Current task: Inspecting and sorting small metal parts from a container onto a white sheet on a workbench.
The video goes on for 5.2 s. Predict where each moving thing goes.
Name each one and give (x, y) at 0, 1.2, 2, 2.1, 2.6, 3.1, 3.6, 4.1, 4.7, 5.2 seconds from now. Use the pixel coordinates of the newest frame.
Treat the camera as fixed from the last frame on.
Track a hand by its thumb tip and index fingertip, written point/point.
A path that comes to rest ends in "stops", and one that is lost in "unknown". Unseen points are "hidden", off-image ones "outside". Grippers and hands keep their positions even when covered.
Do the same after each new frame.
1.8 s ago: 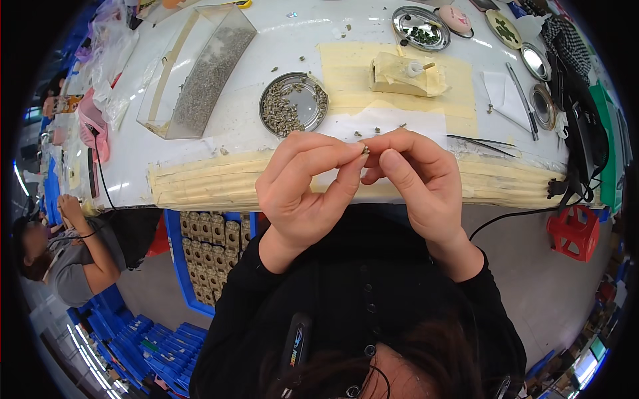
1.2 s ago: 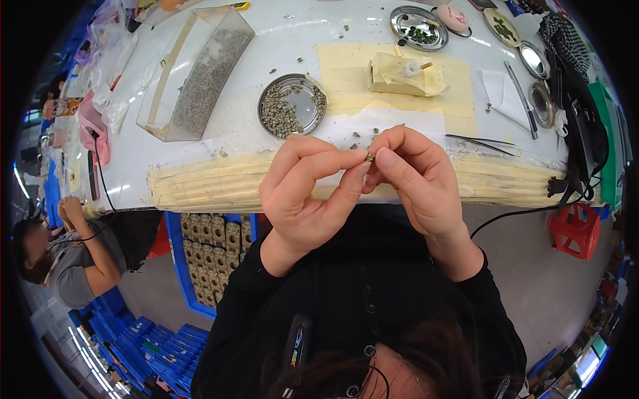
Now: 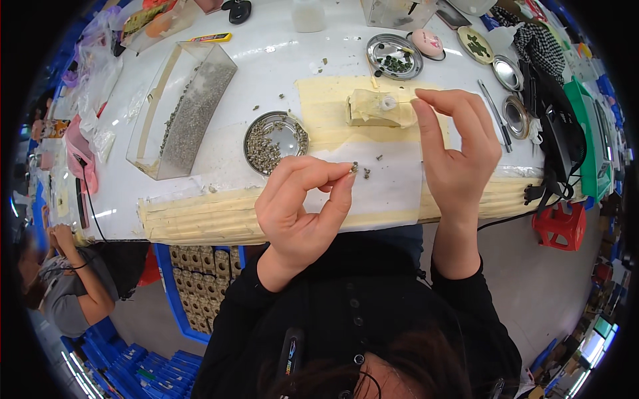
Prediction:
small metal part: (353, 169) (366, 180) (365, 181) (365, 181) (363, 181) (351, 173) (356, 179) (359, 176) (360, 184) (356, 166)
needle applicator with tan handle: (407, 102) (397, 180) (395, 180) (395, 180) (420, 168) (399, 97) (398, 102) stops
left hand: (346, 175)/(341, 166) (352, 189)/(352, 178) (352, 188)/(351, 179) (352, 188)/(351, 178) (353, 185)/(351, 178) (343, 180)/(338, 171) (342, 182)/(342, 176) (347, 181)/(347, 175) (351, 189)/(348, 177) (340, 172)/(343, 167)
right hand: (419, 104)/(426, 99) (429, 178)/(419, 162) unknown

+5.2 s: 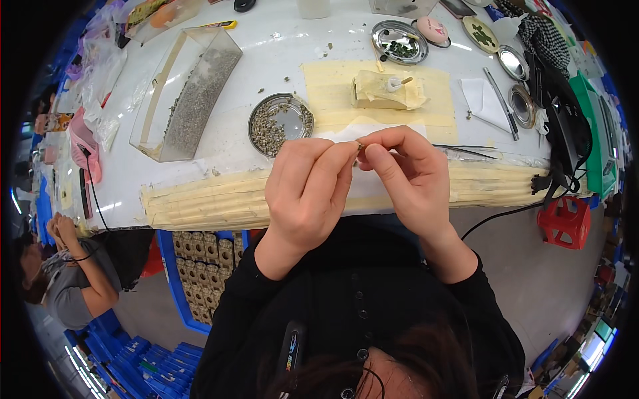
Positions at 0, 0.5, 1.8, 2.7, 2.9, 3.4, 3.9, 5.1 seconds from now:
small metal part: (360, 147) (364, 153) (364, 154) (365, 156) (365, 158) (376, 159) (383, 173) (369, 179)
left hand: (345, 153)/(348, 146) (349, 157)/(351, 149) (350, 158)/(353, 151) (349, 161)/(356, 150) (347, 164)/(355, 154) (360, 165)/(366, 158) (370, 174)/(372, 171) (350, 183)/(357, 180)
right hand: (372, 150)/(364, 147) (376, 148)/(363, 150) (375, 151)/(366, 151) (370, 151)/(362, 153) (369, 153)/(362, 155) (381, 162)/(376, 155) (391, 164)/(376, 165) (376, 175)/(369, 176)

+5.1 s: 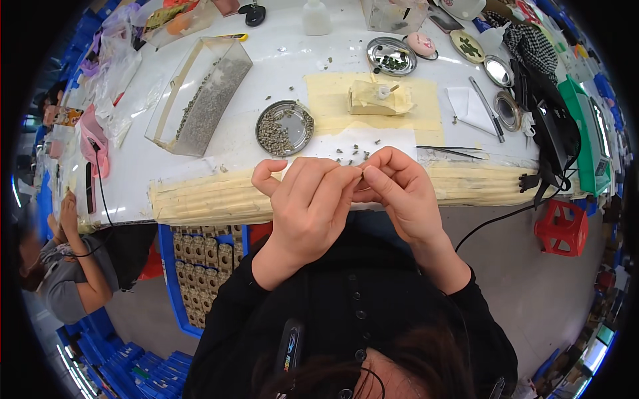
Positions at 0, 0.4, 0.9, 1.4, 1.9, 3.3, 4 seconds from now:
small metal part: (362, 174) (351, 169) (357, 163) (364, 167) (360, 173) (358, 167) (355, 167)
left hand: (346, 177)/(352, 173) (338, 173)/(339, 168) (339, 168)/(346, 160) (351, 170)/(355, 166) (343, 174)/(349, 168) stops

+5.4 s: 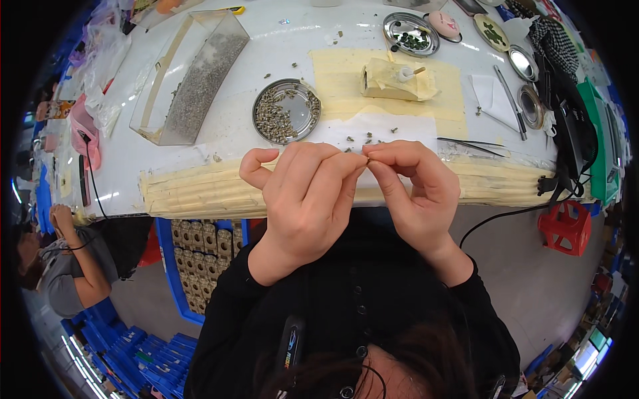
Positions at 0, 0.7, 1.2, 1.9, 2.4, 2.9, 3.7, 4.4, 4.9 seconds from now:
small metal part: (368, 161) (375, 165) (372, 166) (373, 164) (371, 161) (372, 162) (367, 149) (379, 157) (381, 156)
needle applicator with tan handle: (415, 72) (415, 72) (415, 72) (415, 72) (415, 72) (415, 72) (423, 70) (418, 145) (417, 145)
left hand: (351, 166)/(358, 160) (361, 171)/(364, 163) (352, 171)/(363, 165) (357, 170)/(365, 165) (358, 167)/(363, 160) (358, 166)/(364, 160) (354, 154)/(359, 148) (360, 164)/(371, 156) (362, 165)/(373, 157)
right hand: (376, 164)/(376, 152) (382, 168)/(381, 156) (381, 165)/(373, 161) (383, 164)/(377, 162) (380, 159)/(372, 155) (384, 156)/(377, 153) (436, 74)/(443, 70) (453, 133)/(432, 127) unknown

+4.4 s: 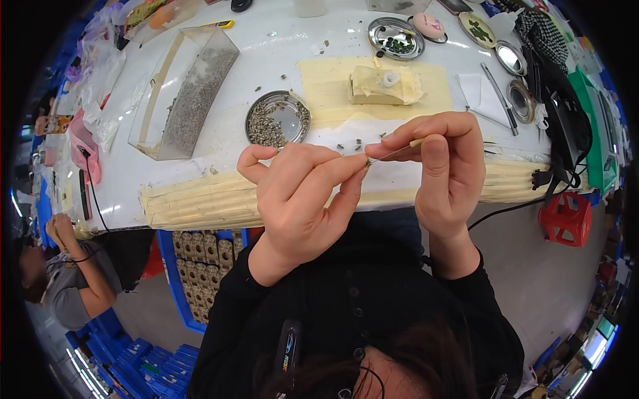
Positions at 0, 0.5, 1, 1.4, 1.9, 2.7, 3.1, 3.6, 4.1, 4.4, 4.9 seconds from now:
small metal part: (367, 163) (369, 162) (367, 162) (364, 162) (351, 159) (357, 166) (357, 163) (356, 164) (356, 161) (360, 158) (358, 166)
needle applicator with tan handle: (401, 149) (400, 150) (399, 151) (435, 107) (400, 76) stops

